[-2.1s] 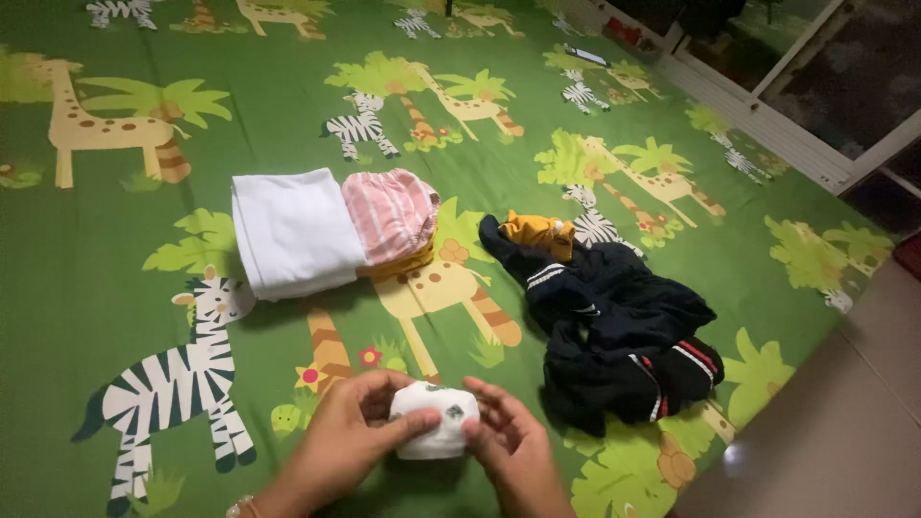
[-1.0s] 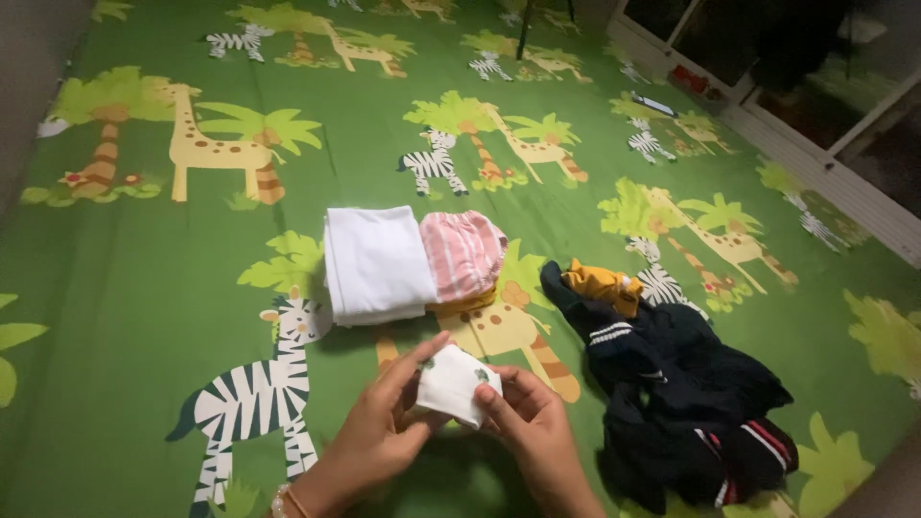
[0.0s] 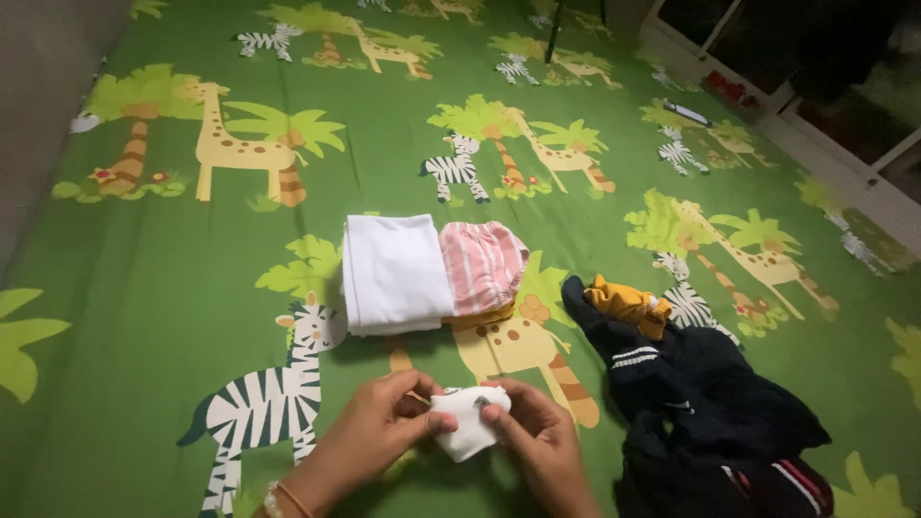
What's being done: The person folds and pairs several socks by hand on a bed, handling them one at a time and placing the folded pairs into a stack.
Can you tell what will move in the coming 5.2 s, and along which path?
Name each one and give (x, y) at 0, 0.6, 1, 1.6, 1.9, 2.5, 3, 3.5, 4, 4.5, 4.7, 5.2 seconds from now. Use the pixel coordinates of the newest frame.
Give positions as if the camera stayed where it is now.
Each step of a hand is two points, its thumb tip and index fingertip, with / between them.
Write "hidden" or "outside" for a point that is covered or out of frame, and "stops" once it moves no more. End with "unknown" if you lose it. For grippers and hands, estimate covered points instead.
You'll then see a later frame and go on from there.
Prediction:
white patterned sock bundle: (468, 420) (458, 424) (464, 426) (553, 316) (548, 273) (545, 282) stops
yellow bear sock: (622, 302) (622, 302) (622, 302) (622, 302) (622, 302) (608, 293) (468, 444) (432, 408) (429, 442) (476, 471) (473, 463) (462, 488)
yellow bear sock: (643, 312) (643, 312) (643, 312) (643, 312) (643, 312) (625, 300) (490, 482) (581, 466) outside stops
left hand: (450, 419)/(442, 399) (445, 427)/(445, 415) (443, 435)/(444, 419) (446, 409)/(449, 358) (452, 414)/(454, 372) (451, 412)/(456, 374) (455, 414)/(474, 409) (373, 353)/(393, 355) (406, 375)/(439, 370) (424, 378)/(426, 412) (411, 374)/(419, 414) (418, 424)/(418, 383)
right hand: (492, 412)/(485, 390) (483, 419)/(473, 397) (488, 418)/(478, 398) (580, 335)/(575, 329) (560, 284)/(567, 285) (625, 309)/(639, 296) (503, 504)/(507, 470) (613, 467)/(615, 442) (493, 494)/(515, 435) (536, 482)/(539, 471) (536, 476)/(537, 454) (538, 505)/(559, 458)

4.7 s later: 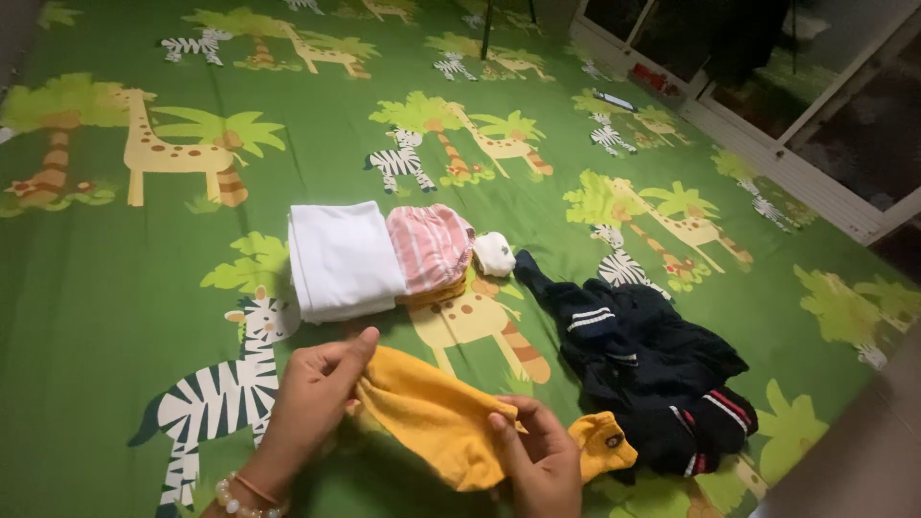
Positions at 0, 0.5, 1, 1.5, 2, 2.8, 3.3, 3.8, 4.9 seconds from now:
yellow bear sock: (436, 417) (428, 442) (451, 456) (451, 456) (412, 440) (425, 443) (434, 436) (450, 445) (460, 490)
yellow bear sock: (602, 443) (602, 443) (555, 434) (530, 449) (425, 436) (431, 442) (438, 432) (460, 440) (465, 482)
left hand: (367, 340)/(379, 379) (380, 389)/(377, 353) (440, 428)/(440, 408) (449, 444)/(457, 450) (371, 393)/(366, 368) (387, 405)/(384, 384) (393, 404)/(383, 399) (420, 443)/(424, 417) outside/(383, 508)
right hand: (496, 421)/(496, 403) (501, 448)/(516, 404) (623, 459)/(608, 434) (623, 507)/(618, 482) (470, 458)/(480, 418) (471, 444)/(487, 400) (498, 426)/(517, 391) (402, 500)/(416, 447) outside/(448, 517)

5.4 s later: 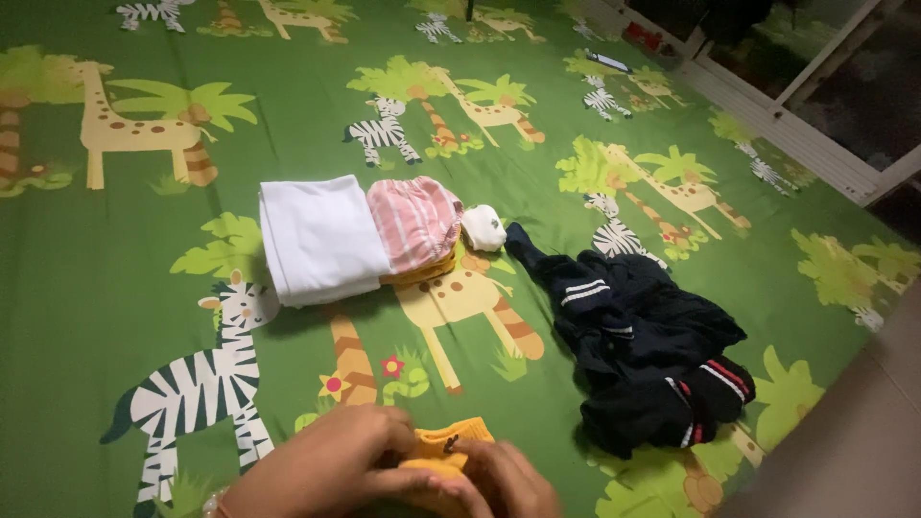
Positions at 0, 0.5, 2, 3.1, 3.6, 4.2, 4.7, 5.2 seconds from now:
yellow bear sock: (443, 455) (443, 452) (467, 471) (469, 483) (481, 479) (482, 483) (477, 481) (469, 480)
yellow bear sock: (448, 449) (446, 449) (470, 468) (473, 480) (487, 473) (486, 479) (480, 480) (470, 479)
left hand: (432, 482)/(401, 466) (437, 470)/(427, 424) (451, 495)/(465, 458) (427, 496)/(486, 467) (428, 467)/(464, 455) (426, 466)/(449, 466) (446, 470)/(448, 455) (426, 469)/(436, 455)
right hand: (451, 486)/(463, 452) (460, 475)/(462, 450) (493, 453)/(493, 450) (510, 478)/(493, 446) (529, 456)/(530, 437) (523, 478)/(515, 442) (524, 481)/(501, 473) (526, 514)/(524, 514)

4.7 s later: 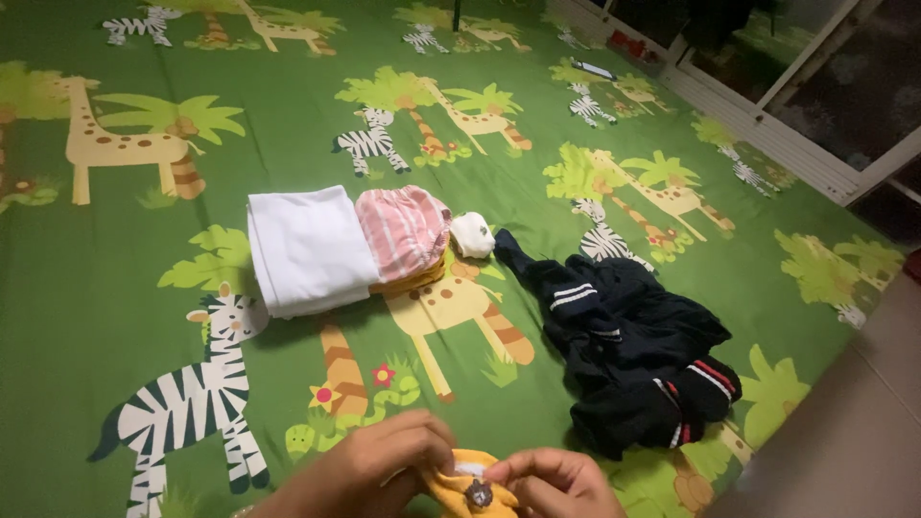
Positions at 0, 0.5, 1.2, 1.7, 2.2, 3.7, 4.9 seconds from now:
yellow bear sock: (469, 489) (459, 489) (469, 462) (451, 454) (445, 461) (470, 429) (429, 454)
yellow bear sock: (472, 488) (462, 487) (469, 462) (451, 454) (445, 461) (470, 429) (429, 454)
left hand: (437, 479)/(439, 464) (417, 479)/(426, 464) (448, 456)/(444, 435) (436, 455)/(425, 432) (460, 468)/(444, 446) (437, 458)/(456, 411) (419, 427)/(386, 426)
right hand: (517, 487)/(494, 480) outside (500, 479)/(518, 464) (481, 491)/(492, 477) (472, 491)/(471, 432) (492, 457)/(503, 448) (467, 465)/(471, 428)

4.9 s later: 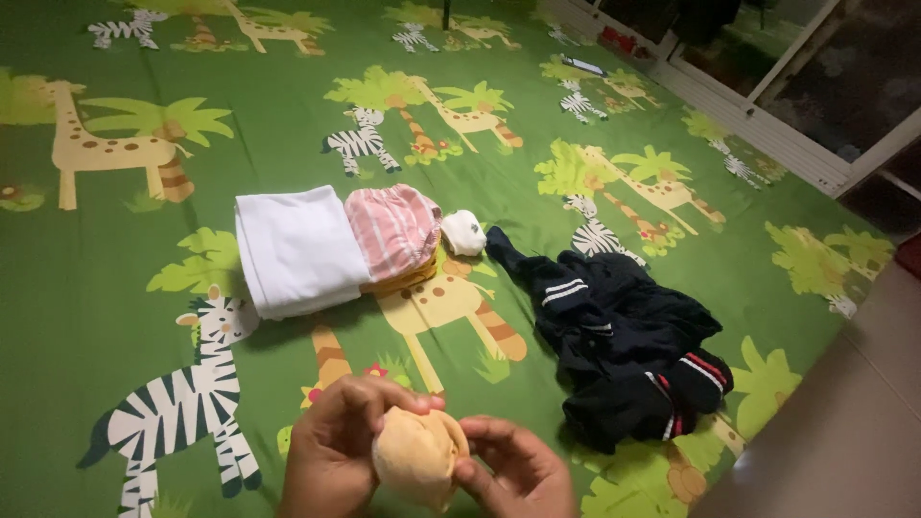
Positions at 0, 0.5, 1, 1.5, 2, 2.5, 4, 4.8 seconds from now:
yellow bear sock: (420, 455) (465, 440) (444, 444) (451, 449) (441, 444) (441, 447) (420, 448) (427, 466)
yellow bear sock: (420, 455) (465, 440) (444, 444) (451, 449) (441, 444) (441, 447) (420, 448) (427, 466)
left hand: (409, 427)/(376, 427) (407, 416)/(427, 386) (428, 440)/(450, 421) (430, 427)/(432, 401) (431, 444)/(447, 404) (433, 435)/(445, 404) (416, 414)/(425, 405) (413, 420)/(441, 420)
right hand: (459, 465)/(463, 427) (504, 443)/(518, 423) (479, 446)/(476, 422) (467, 478)/(468, 420) (452, 466)/(465, 433) (468, 470)/(479, 462) (446, 464)/(454, 462) (432, 478)/(453, 434)

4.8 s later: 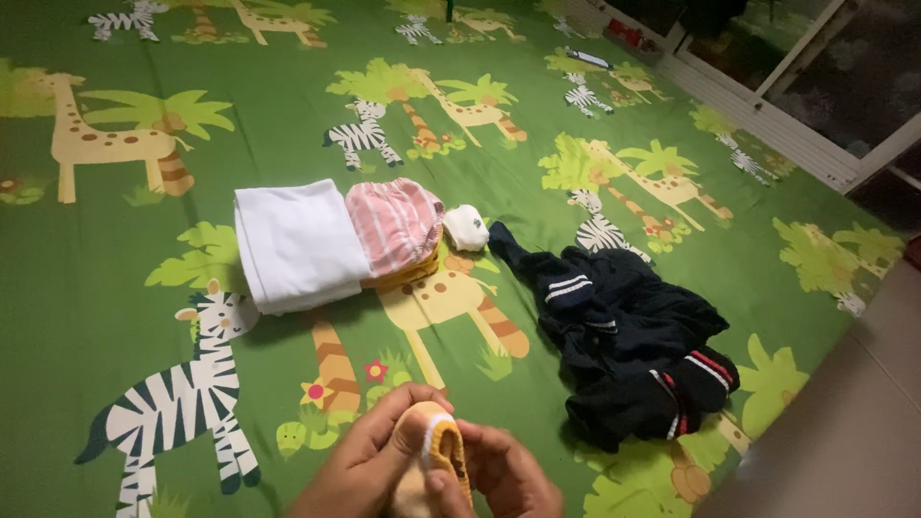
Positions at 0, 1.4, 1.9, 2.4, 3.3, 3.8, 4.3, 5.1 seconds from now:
yellow bear sock: (432, 460) (459, 431) (488, 240) (478, 199) (463, 207) stops
yellow bear sock: (432, 460) (459, 431) (488, 240) (478, 199) (463, 207) stops
navy sock with white stripes: (543, 272) (543, 272) (543, 272) (543, 272) (543, 259) (375, 379) (342, 388) (414, 413)
navy sock with white stripes: hidden hidden hidden hidden hidden (449, 425) (532, 437) (497, 386)
left hand: (418, 414)/(445, 414) (449, 467)/(446, 401) (426, 402)/(413, 354) (391, 393)/(401, 373) (420, 398)/(412, 361) (370, 363)/(378, 361) (371, 358)/(362, 359) (417, 429)/(366, 322)
right hand: (436, 472)/(457, 429) (482, 417)/(474, 404) (515, 243)/(503, 244) (483, 213)/(496, 226) (554, 271)/(576, 261) (436, 439)/(438, 379) (574, 438)/(581, 418) (522, 439)/(552, 344)

